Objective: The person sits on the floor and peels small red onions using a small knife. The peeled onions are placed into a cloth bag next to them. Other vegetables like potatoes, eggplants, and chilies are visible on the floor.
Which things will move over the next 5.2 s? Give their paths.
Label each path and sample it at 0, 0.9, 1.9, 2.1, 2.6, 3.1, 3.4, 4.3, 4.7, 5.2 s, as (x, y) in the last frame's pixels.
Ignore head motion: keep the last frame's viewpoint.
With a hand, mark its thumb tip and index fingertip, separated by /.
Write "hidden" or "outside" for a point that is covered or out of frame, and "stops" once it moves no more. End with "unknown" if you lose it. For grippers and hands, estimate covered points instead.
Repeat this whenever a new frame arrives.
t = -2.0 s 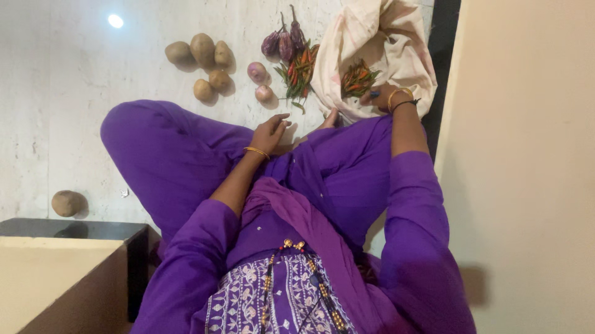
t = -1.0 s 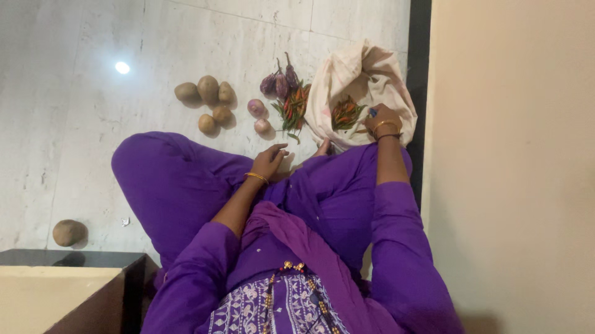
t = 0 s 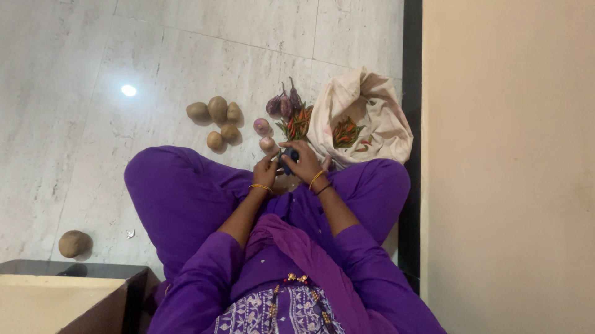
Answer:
small blue knife: (291, 155) (281, 157) (284, 151) (286, 149) (281, 153) (279, 154) (290, 143) (284, 150) (278, 157) (279, 153)
left hand: (277, 160)/(279, 151) (272, 153)/(276, 146) (276, 156)/(281, 149) (274, 157)/(274, 146) (273, 154)/(280, 148) (273, 152)/(279, 147) (278, 157)/(285, 150) (275, 157)/(280, 148) (270, 156)/(276, 147) (267, 152)/(275, 150)

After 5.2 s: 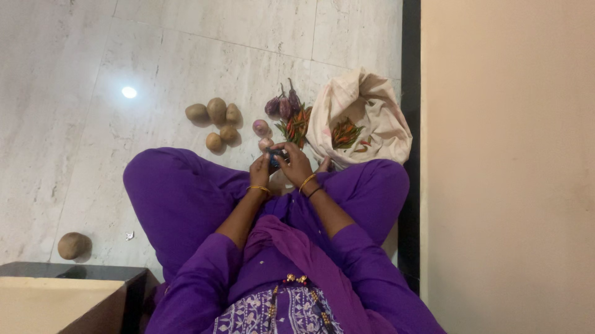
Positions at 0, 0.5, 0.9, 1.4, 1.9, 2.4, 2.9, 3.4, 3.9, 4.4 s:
small blue knife: (278, 154) (281, 153) (280, 152) (278, 154) (278, 153) (289, 147) (290, 153) (308, 142) (327, 131) (346, 120)
left hand: (266, 153)/(274, 152) (271, 157)/(274, 149) (270, 159)/(270, 146) (272, 163)/(270, 147) (271, 163)/(269, 147) (280, 164)/(278, 149) (279, 162)/(270, 142) (281, 163)/(284, 155) stops
right hand: (275, 157)/(274, 148) (279, 157)/(277, 147) (280, 156)/(278, 146) (279, 157)/(275, 149) (280, 157)/(276, 149) (291, 147)/(290, 141) (277, 151)/(284, 150) (341, 127)/(345, 125) (336, 129)/(337, 130) (336, 115)/(341, 112)

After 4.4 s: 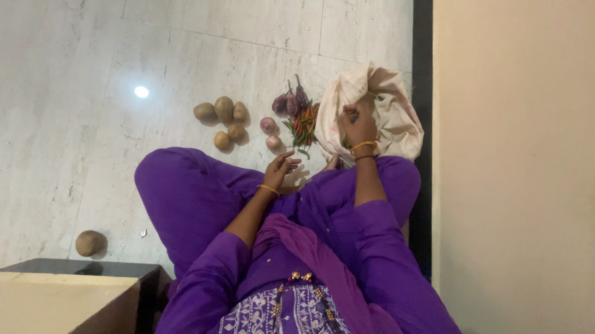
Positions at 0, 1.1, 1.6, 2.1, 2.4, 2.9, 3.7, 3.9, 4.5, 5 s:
small blue knife: (353, 117) (285, 160) (287, 158) (286, 157) (296, 146) (297, 144) (286, 155) (301, 142) (297, 144) (285, 153)
left hand: (289, 159)/(293, 152) (279, 156)/(272, 149) (280, 159)/(279, 146) (276, 152)/(279, 144) (283, 156)/(287, 147) (283, 156)/(287, 148) (278, 155)/(280, 145) (285, 159)/(291, 149) (283, 157)/(287, 149) (272, 152)/(278, 150)
right hand: (343, 112)/(348, 109) (282, 159)/(277, 151) (280, 159)/(278, 152) (280, 159)/(280, 151) (289, 146)/(290, 139) (290, 145)/(293, 138) (281, 156)/(283, 148) (295, 143)/(297, 136) (291, 145)/(294, 139) (279, 155)/(280, 147)

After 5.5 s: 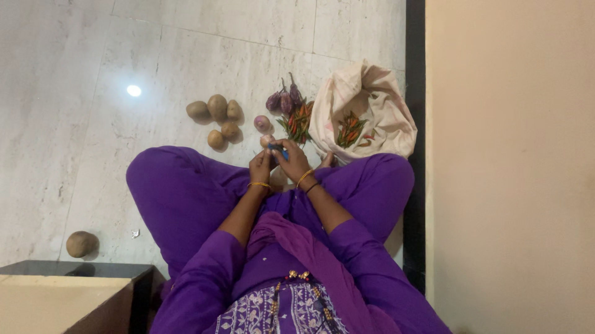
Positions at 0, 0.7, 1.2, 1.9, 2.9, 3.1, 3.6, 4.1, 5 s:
small blue knife: (280, 150) (285, 143) (282, 145) (289, 139) (376, 120) (372, 133) (361, 126) (362, 122) (360, 108)
left hand: (268, 149)/(274, 147) (269, 151)/(275, 144) (267, 149)/(274, 146) (272, 151)/(280, 145) (279, 157)/(283, 150) (285, 160)/(288, 155) stops
right hand: (274, 152)/(275, 144) (281, 144)/(281, 137) (278, 147)/(278, 138) (288, 144)/(283, 134) (371, 120)/(368, 115) (366, 137)/(360, 135) (356, 131)/(354, 126) (356, 124)/(358, 124) (350, 106)/(353, 103)

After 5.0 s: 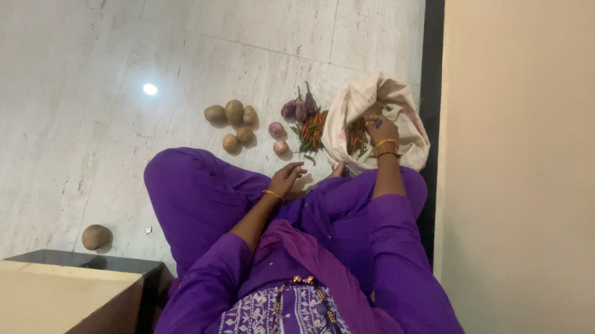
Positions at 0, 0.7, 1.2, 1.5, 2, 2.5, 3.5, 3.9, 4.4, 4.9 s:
small blue knife: (377, 122) (303, 162) (294, 161) (298, 156) (306, 154) (308, 154) (297, 163) stops
left hand: (299, 168)/(303, 163) (294, 159)/(296, 150) (293, 164)/(294, 150) (297, 164)/(297, 150) (299, 169)/(301, 153) (298, 165)/(299, 153) (290, 159)/(292, 150) (286, 159)/(288, 150) stops
right hand: (367, 121)/(370, 117) (296, 167)/(296, 152) (296, 165)/(294, 154) (300, 160)/(299, 153) (306, 157)/(308, 150) (305, 159)/(309, 150) (296, 164)/(296, 155) (293, 169)/(292, 161) stops

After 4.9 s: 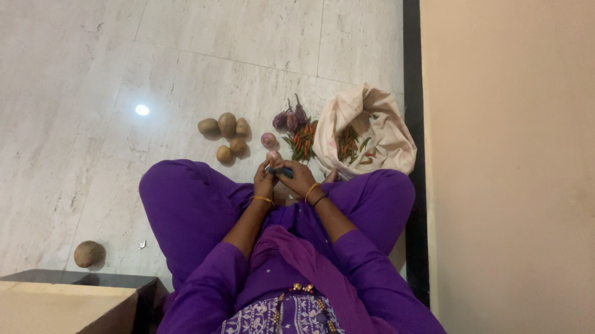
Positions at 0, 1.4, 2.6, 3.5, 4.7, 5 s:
small blue knife: (283, 172) (283, 172) (289, 161) (282, 168) (290, 160) (280, 169)
right hand: (280, 175)/(279, 168) (281, 179)/(277, 166) (283, 163)/(289, 158) (278, 170)/(282, 164) (285, 162)/(291, 157) (276, 171)/(281, 165)

